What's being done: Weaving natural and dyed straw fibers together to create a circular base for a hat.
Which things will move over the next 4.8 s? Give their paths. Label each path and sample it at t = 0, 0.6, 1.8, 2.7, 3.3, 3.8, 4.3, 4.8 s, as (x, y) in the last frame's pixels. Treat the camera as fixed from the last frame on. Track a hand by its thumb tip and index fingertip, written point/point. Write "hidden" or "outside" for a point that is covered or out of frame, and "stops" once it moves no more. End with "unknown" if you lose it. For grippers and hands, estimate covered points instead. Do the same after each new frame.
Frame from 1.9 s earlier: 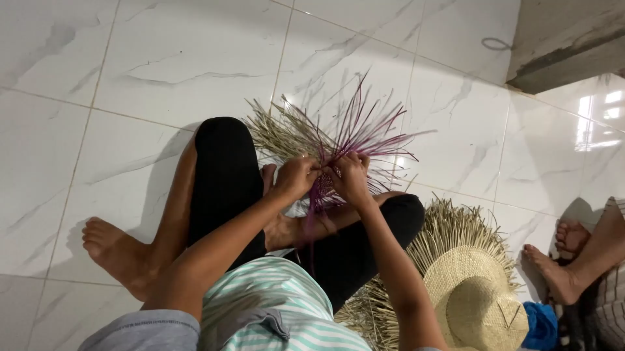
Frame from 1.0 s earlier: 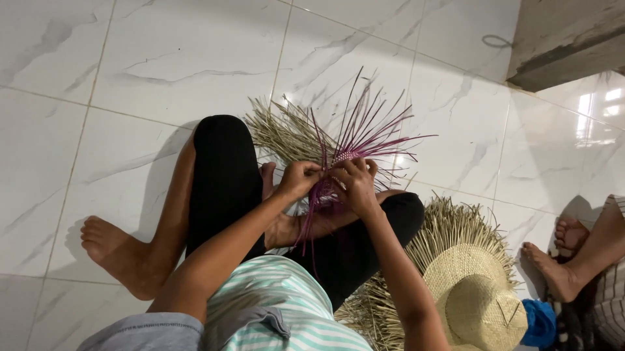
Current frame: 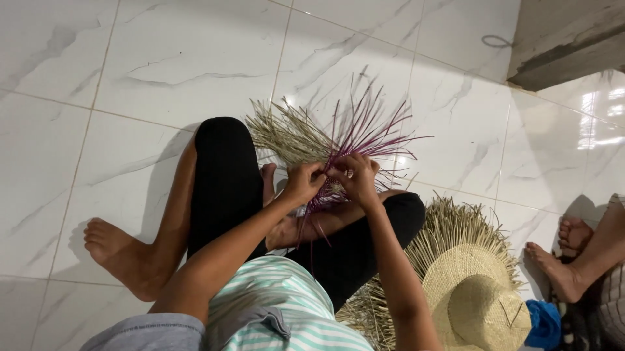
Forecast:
left hand: (324, 176)/(324, 172) (333, 179)/(328, 180) (336, 171)/(327, 175) (316, 178)/(321, 174) (316, 172)/(317, 170) (317, 170)/(317, 170) (316, 170)/(318, 170) (315, 169)/(309, 166)
right hand: (327, 174)/(334, 166) (330, 193)/(331, 191) (284, 203)/(283, 193) (338, 173)/(341, 188) (325, 179)/(322, 185) (325, 176)/(324, 171) (325, 178)/(326, 178) (317, 167)/(327, 166)

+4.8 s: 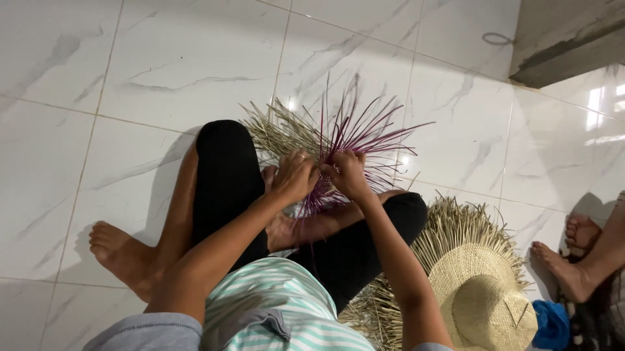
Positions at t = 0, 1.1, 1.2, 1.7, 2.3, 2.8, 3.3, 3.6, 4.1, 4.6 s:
left hand: (317, 171)/(311, 168) (323, 173)/(325, 168) (323, 171)/(325, 166) (325, 175)/(322, 171) (319, 170)/(316, 167) (327, 175)/(324, 168) stops
right hand: (319, 169)/(328, 167) (330, 171)/(329, 166) (327, 167)/(330, 164) (328, 169)/(330, 169) (329, 167)/(329, 166) (326, 170)/(329, 167) (345, 152)/(343, 149) (354, 152)/(352, 151) (332, 173)/(339, 179) (333, 173)/(335, 173)

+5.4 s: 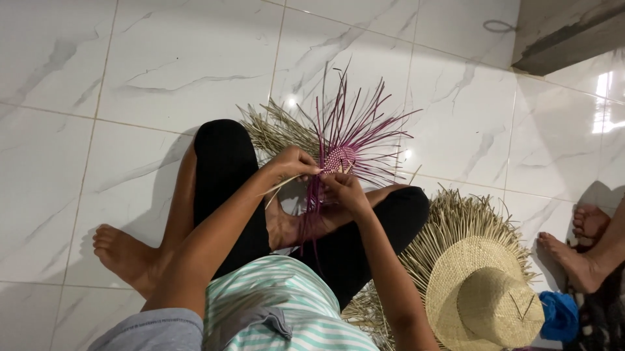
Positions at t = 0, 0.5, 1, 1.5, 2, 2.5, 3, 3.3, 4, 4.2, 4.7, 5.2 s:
purple and natural straw woven hat base: (339, 163) (338, 163) (330, 167) (332, 163) (326, 169) (329, 165) (329, 170) (331, 167) (340, 169) (343, 166) (343, 169) (339, 166)
right hand: (322, 177)/(324, 185) (320, 180)/(323, 183) (320, 168)/(326, 167) (318, 177)/(319, 175) (316, 164)/(322, 161) (320, 175)/(325, 170) (323, 160)/(326, 154) (322, 168)/(330, 164) (333, 167)/(334, 164) (318, 172)/(319, 168) (284, 188)/(285, 191) (317, 175)/(320, 183)

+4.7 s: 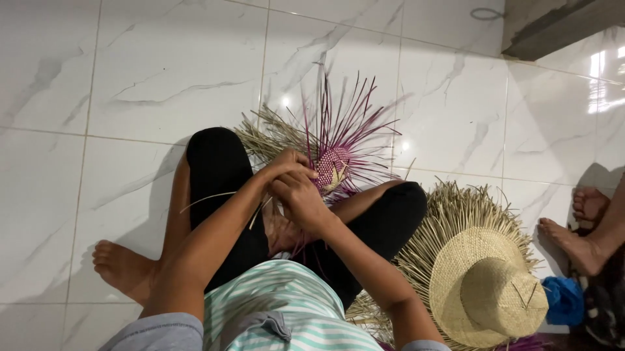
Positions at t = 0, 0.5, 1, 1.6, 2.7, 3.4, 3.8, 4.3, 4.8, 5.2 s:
purple and natural straw woven hat base: (332, 168) (329, 165) (322, 164) (319, 166) (313, 169) (316, 169) (316, 168) (322, 170) (338, 172) (330, 170)
left hand: (315, 177)/(310, 175) (304, 172)/(304, 170) (303, 168)/(302, 168) (307, 164)/(305, 170) (302, 163)/(302, 164) (306, 162)/(305, 162) (307, 165)/(305, 162) (311, 168)/(309, 164) (317, 172)/(316, 180) (312, 175)/(308, 173)
right hand: (273, 191)/(274, 194) (307, 176)/(311, 183) (309, 177)/(309, 167) (309, 167)/(312, 164) (305, 167)/(309, 162) (309, 156)/(310, 154) (309, 160)/(311, 156) (316, 165)/(316, 161) (271, 192)/(270, 189) (270, 192)/(263, 191)

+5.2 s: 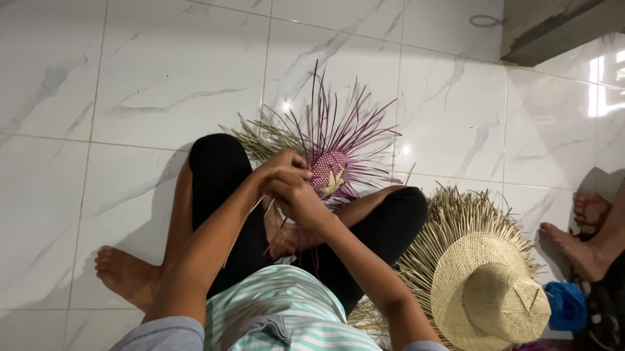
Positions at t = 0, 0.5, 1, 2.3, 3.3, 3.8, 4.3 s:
purple and natural straw woven hat base: (329, 172) (313, 171) (311, 174) (318, 176) (322, 176) (328, 174) (320, 174)
left hand: (312, 178)/(307, 176) (296, 172)/(296, 170) (299, 172)/(299, 174) (305, 170)/(308, 170) (313, 171)/(308, 168) (300, 178)/(305, 181) (298, 165)/(285, 178)
right hand: (269, 194)/(263, 193) (307, 185)/(306, 171) (303, 168)/(309, 165) (308, 155)/(312, 152) (311, 169)/(312, 164) (255, 192)/(261, 194) (284, 176)/(278, 175)

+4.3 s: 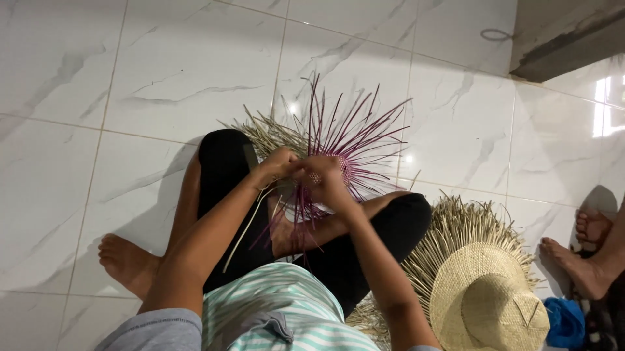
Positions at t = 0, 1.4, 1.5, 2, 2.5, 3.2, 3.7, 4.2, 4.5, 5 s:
left hand: (306, 163)/(292, 175) (312, 165)/(307, 166) (311, 164)/(306, 163) (312, 161)/(308, 164) (315, 159)/(311, 162) (317, 163)/(313, 161) (320, 164)/(317, 159) (315, 162)/(315, 160) (311, 161)/(312, 161) (317, 157)/(313, 158)
right hand: (295, 172)/(288, 171) (315, 160)/(317, 158) (314, 160)/(318, 158) (314, 156)/(316, 154) (312, 154)/(314, 152) (311, 154)/(311, 153) (312, 154)/(311, 153) (317, 159)/(319, 155) (322, 156)/(327, 155) (306, 195)/(302, 187)

